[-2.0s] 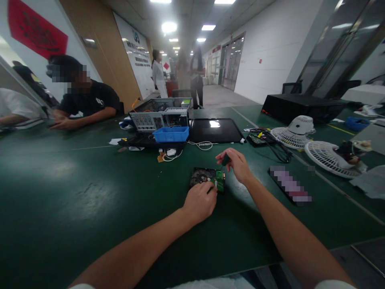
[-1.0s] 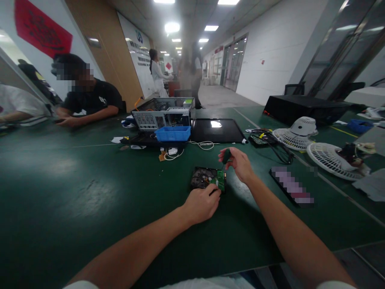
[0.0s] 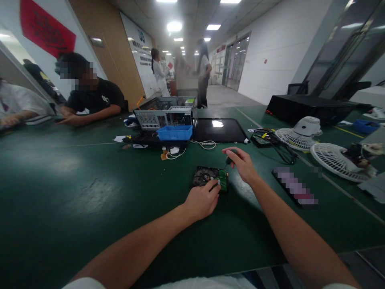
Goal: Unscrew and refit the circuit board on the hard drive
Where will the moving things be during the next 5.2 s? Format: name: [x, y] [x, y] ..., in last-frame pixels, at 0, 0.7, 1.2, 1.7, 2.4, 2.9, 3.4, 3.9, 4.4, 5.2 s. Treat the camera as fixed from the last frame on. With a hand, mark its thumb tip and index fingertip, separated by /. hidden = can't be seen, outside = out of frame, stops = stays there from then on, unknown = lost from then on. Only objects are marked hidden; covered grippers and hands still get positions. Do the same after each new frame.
left hand: [217, 195]/[221, 186] [215, 194]/[221, 185] [214, 191]/[220, 185] [214, 188]/[219, 182] [211, 185]/[216, 177] [209, 183]/[211, 178] [213, 187]/[216, 180] stops
right hand: [228, 151]/[224, 151] [233, 148]/[225, 152] [233, 147]/[225, 152] [233, 148]/[226, 148] [235, 147]/[228, 148] [232, 149]/[226, 151] stops

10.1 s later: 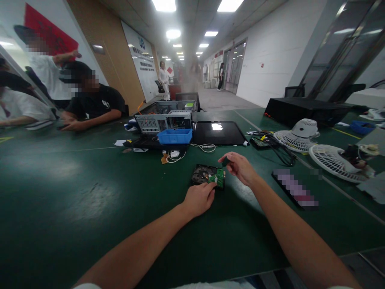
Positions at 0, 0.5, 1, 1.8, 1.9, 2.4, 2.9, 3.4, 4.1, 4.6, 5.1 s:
right hand: [228, 155]/[224, 159] [232, 150]/[225, 151] stops

